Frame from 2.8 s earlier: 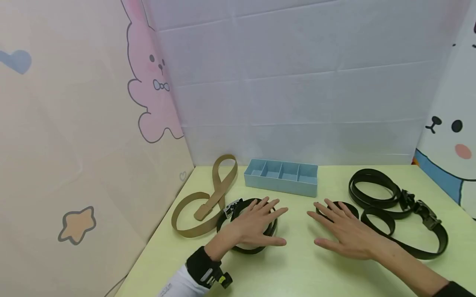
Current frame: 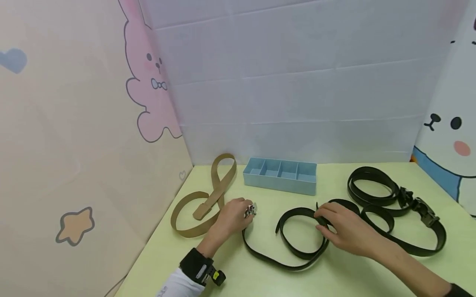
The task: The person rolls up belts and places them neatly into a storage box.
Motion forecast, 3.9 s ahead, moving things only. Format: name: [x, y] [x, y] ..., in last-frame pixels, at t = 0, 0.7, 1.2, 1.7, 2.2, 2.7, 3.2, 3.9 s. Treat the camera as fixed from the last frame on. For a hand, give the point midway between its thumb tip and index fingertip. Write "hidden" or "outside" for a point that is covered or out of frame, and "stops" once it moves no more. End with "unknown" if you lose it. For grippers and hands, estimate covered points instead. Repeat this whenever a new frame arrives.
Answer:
black belt with silver buckle: [290, 239] [293, 241] [294, 243] [290, 242] [293, 237] [284, 232] [281, 234] [280, 236]
left hand: [252, 211] [279, 222] [273, 216] [280, 214] [276, 221] [268, 233] [256, 219] [298, 235]
right hand: [314, 226] [313, 219] [311, 217] [304, 217] [309, 211] [310, 216] [314, 220] [312, 231]

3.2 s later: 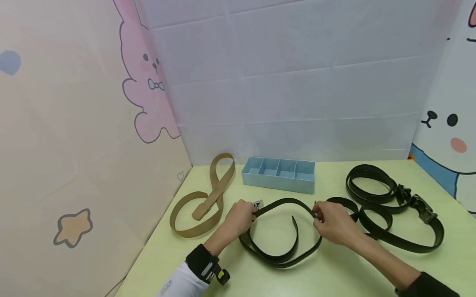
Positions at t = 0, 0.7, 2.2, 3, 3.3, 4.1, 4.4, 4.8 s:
black belt with silver buckle: [280, 233] [279, 235] [281, 229] [285, 234] [284, 236] [292, 243] stops
left hand: [255, 218] [297, 234] [268, 218] [265, 215] [269, 217] [288, 226] [270, 215] [244, 228]
right hand: [312, 219] [311, 230] [315, 255] [318, 269] [302, 239] [293, 228] [297, 228] [300, 229]

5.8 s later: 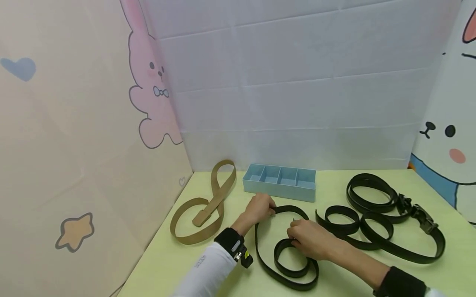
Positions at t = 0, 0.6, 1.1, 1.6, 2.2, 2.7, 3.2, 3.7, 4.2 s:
left hand: [275, 211] [281, 218] [261, 256] [262, 231] [268, 232] [257, 240] [271, 227] [273, 233] [271, 235]
right hand: [293, 244] [292, 244] [292, 243] [289, 246] [290, 242] [291, 241] [280, 241] stops

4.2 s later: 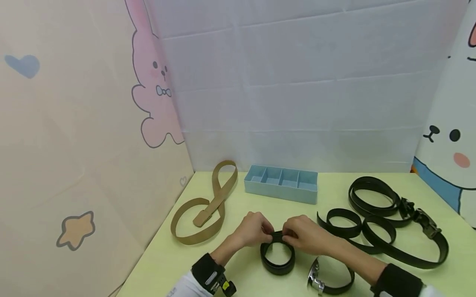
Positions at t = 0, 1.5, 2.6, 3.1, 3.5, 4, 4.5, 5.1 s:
black belt with silver buckle: [282, 256] [280, 244] [281, 240] [280, 243] [280, 241] [279, 245] [277, 245] [275, 245]
left hand: [272, 237] [270, 222] [275, 225] [279, 225] [251, 214] [242, 233] [271, 222] [255, 236]
right hand: [283, 240] [301, 249] [299, 247] [294, 252] [296, 254] [292, 258] [286, 261] [287, 262]

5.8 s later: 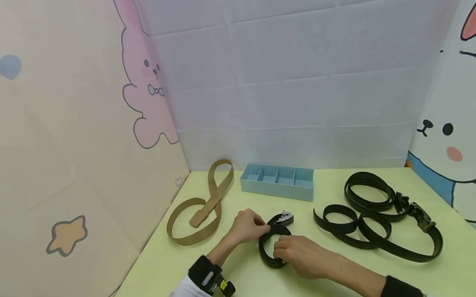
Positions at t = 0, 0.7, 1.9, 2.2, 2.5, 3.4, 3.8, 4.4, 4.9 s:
black belt with silver buckle: [274, 243] [273, 248] [276, 238] [281, 228] [286, 221] [296, 214] [299, 211] [309, 185] [305, 167]
left hand: [266, 232] [269, 234] [271, 224] [277, 213] [280, 207] [285, 198] [291, 192] [301, 187] [301, 175]
right hand: [282, 260] [283, 228] [291, 253] [292, 248] [305, 218] [304, 219] [304, 218] [310, 189] [305, 174]

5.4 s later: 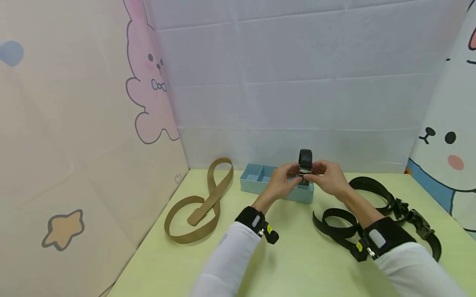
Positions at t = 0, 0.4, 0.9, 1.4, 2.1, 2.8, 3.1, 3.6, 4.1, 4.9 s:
black belt with silver buckle: [305, 166] [305, 171] [305, 174] [304, 176] stops
black belt with dark metal buckle: [351, 233] [351, 233] [351, 233] [351, 233] [351, 233] [378, 237] [363, 243] [314, 244] [293, 241] [293, 242]
left hand: [302, 173] [302, 177] [301, 174] [301, 178] [308, 192] [330, 239] [315, 243] [270, 242] [249, 238] [279, 215]
right hand: [305, 173] [306, 178] [306, 181] [303, 186] [326, 196] [373, 250] [357, 259] [307, 263] [336, 257] [349, 278]

